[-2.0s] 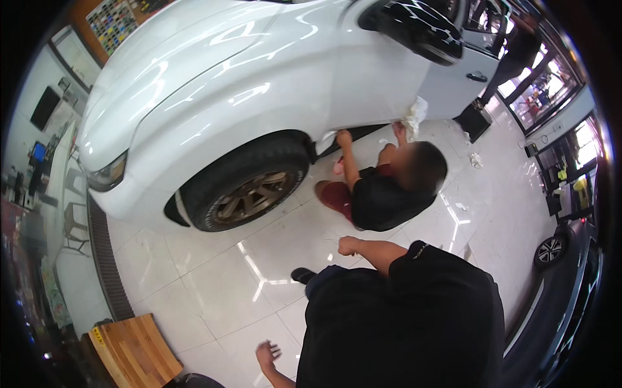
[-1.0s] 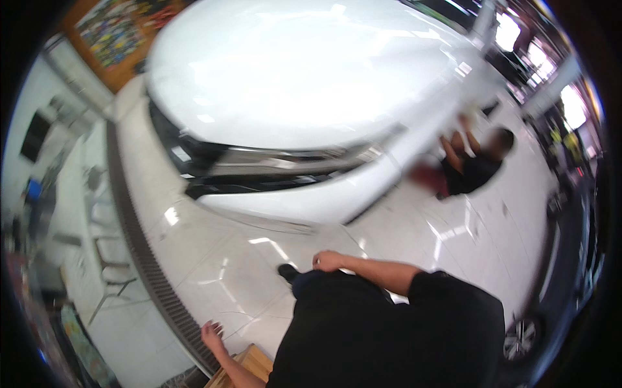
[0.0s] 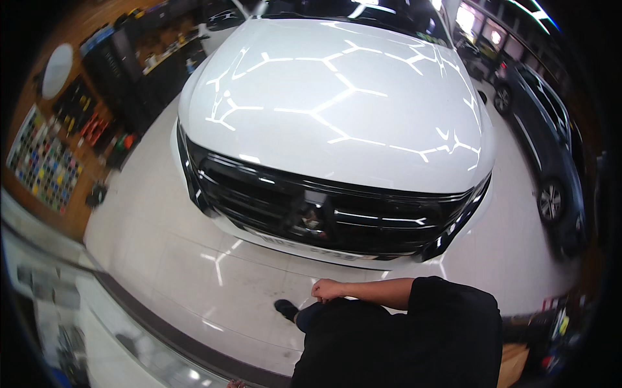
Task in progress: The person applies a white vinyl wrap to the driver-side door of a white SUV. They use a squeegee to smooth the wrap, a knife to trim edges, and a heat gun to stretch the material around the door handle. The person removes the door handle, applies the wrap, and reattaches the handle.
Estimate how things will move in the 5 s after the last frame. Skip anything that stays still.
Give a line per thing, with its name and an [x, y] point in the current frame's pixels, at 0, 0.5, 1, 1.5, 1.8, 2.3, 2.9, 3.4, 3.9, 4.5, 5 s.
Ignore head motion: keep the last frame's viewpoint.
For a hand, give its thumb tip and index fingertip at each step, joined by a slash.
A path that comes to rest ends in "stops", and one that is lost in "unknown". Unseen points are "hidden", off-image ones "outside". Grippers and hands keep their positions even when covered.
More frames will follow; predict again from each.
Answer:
left hand: [237, 380]/[239, 378] [185, 337]/[189, 338] [127, 230]/[129, 232] [122, 220]/[124, 223] [125, 180]/[126, 182] [149, 108]/[150, 111] [164, 105]/[165, 105] [206, 41]/[206, 44] [204, 38]/[203, 39] stops
right hand: [310, 296]/[311, 298] [179, 251]/[181, 254] [194, 224]/[197, 228] [158, 148]/[160, 152] [176, 153]/[176, 156] [183, 133]/[185, 136] [192, 73]/[191, 75] [199, 51]/[199, 52] [206, 36]/[204, 39] [202, 46]/[201, 47] [206, 42]/[208, 44]

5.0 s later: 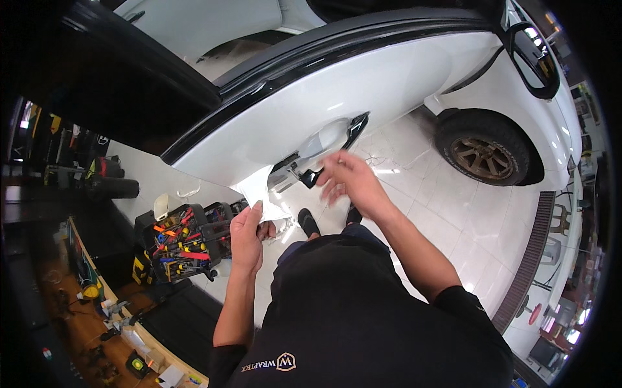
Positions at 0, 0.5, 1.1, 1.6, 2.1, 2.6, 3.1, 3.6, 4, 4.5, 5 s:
white vinyl wrap film: [257, 192] [257, 192] [261, 190] [271, 189] [271, 182] [266, 184] stops
slim utility knife: hidden hidden hidden hidden hidden hidden hidden hidden hidden [175, 227] [163, 256]
left hand: [258, 204]/[270, 214] [264, 202]/[277, 210] [266, 202]/[281, 207] [273, 200]/[287, 203] [278, 185]/[291, 199] [256, 211]/[262, 212] [223, 230]/[228, 231] [256, 232]/[261, 233] [218, 239]/[221, 240] [175, 230]/[168, 223] [180, 261]/[179, 255]
right hand: [326, 171]/[320, 170] [323, 132]/[319, 135] [330, 127]/[322, 121] [339, 123]/[335, 120] [351, 109]/[341, 113] [350, 116]/[345, 120] [363, 107]/[361, 116] [353, 116]/[354, 122] [343, 118]/[341, 124] [373, 128]/[366, 131] [309, 182]/[307, 183]

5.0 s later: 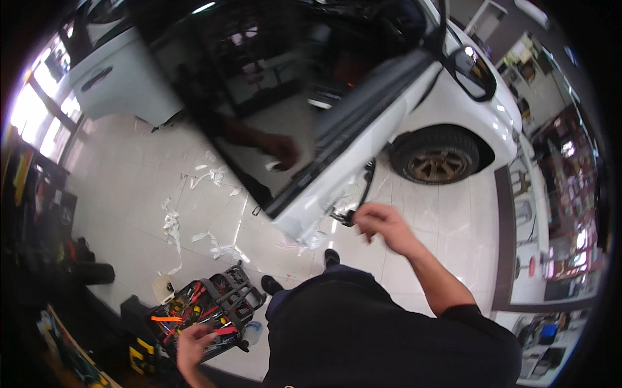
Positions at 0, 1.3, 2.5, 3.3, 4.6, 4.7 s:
white vinyl wrap film: [313, 236] [327, 194] [325, 177] [336, 179] [344, 184] [344, 184]
slim utility knife: [194, 339] [405, 158] [383, 157] [379, 167] [384, 153] [384, 149]
left hand: [216, 340]/[212, 334] [340, 185]/[340, 182] [346, 181]/[348, 178] [353, 183]/[354, 179] stops
right hand: [360, 223]/[355, 224] [419, 160]/[404, 155] [395, 135]/[387, 145] [397, 144]/[390, 153] [402, 126]/[392, 138] [402, 122]/[392, 133]

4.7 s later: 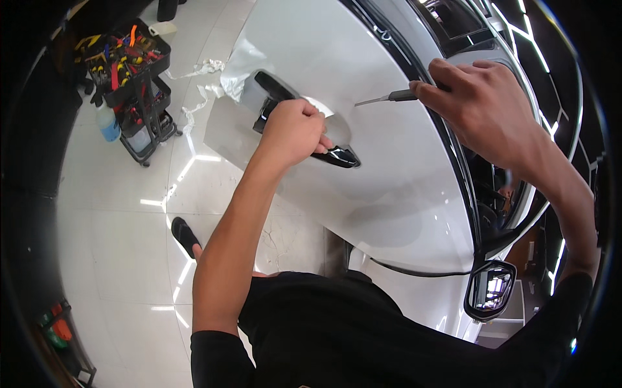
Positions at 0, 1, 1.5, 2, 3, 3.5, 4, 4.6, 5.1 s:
white vinyl wrap film: [319, 107] [323, 107] [238, 63] [238, 63] [308, 110] [304, 111] [311, 119] stops
slim utility knife: [398, 96] [450, 110] [151, 100] [135, 69] hidden hidden hidden hidden hidden
left hand: [322, 116]/[323, 126] [318, 114]/[320, 121] [245, 111]/[262, 122] [78, 140]/[87, 144] [268, 109]/[266, 130] [293, 103]/[294, 123] [307, 105]/[310, 113] [305, 110]/[304, 115] [306, 118]/[302, 121]
right hand: [445, 97]/[426, 84] [488, 127]/[481, 109] [166, 105]/[164, 118] [136, 77]/[138, 78] [314, 114]/[310, 112] [312, 123]/[307, 122] [316, 130]/[309, 127] [316, 122]/[309, 121] [327, 114]/[310, 116]

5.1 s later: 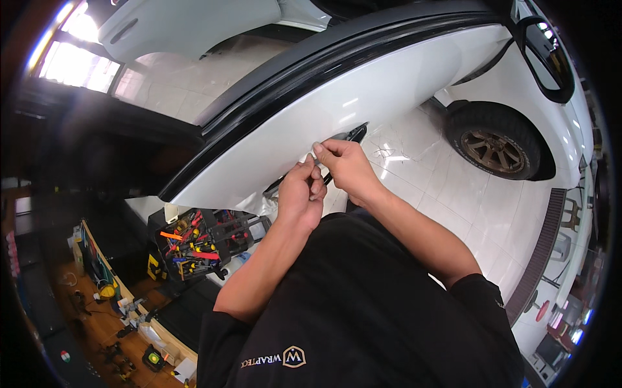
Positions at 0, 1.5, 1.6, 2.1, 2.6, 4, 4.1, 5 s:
white vinyl wrap film: [310, 156] [314, 170] [314, 169] [317, 169] [318, 174] [313, 177] [314, 175] [325, 181]
left hand: [309, 157]/[312, 163] [319, 182]/[322, 185] [319, 181]/[322, 184] [321, 190]/[329, 187] [324, 198]/[332, 197] [314, 199]/[331, 194] [312, 190]/[331, 171] [317, 188]/[329, 168]
right hand: [313, 147]/[311, 161] [312, 163]/[322, 182] [307, 165]/[316, 183] [313, 171]/[317, 191] [318, 181]/[319, 198] [324, 193]/[330, 203] [327, 193]/[332, 203] [336, 215]/[338, 222]

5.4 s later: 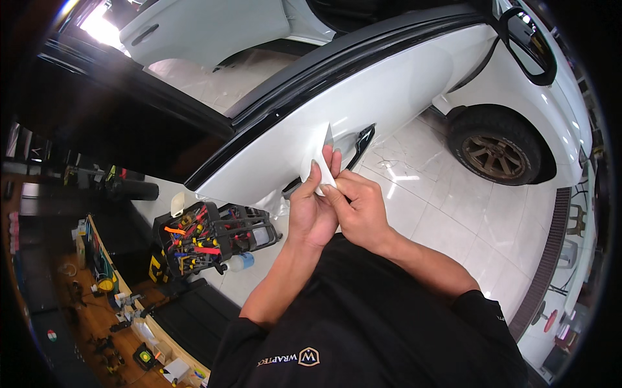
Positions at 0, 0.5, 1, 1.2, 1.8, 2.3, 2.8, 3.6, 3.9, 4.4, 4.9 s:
white vinyl wrap film: [319, 155] [315, 156] [307, 148] [307, 140] [312, 150] [311, 149] [310, 146] [309, 146] [310, 141] [310, 140] [310, 146]
left hand: [312, 162]/[324, 149] [309, 169]/[319, 155] [305, 166]/[317, 155] [303, 161]/[316, 154] [308, 174]/[315, 176] [306, 176]/[315, 179] [314, 185]/[311, 180] [309, 186]/[306, 189] [302, 176]/[307, 181] [302, 175]/[298, 195] [305, 182]/[296, 195]
right hand: [328, 187]/[331, 195] [323, 197]/[327, 204] [325, 191]/[341, 201] [320, 132]/[345, 153] [310, 141]/[317, 155] [308, 147]/[325, 163] [306, 154]/[326, 166] [301, 156]/[326, 170] [300, 157]/[322, 174] [298, 160]/[317, 177] [302, 162]/[313, 181]

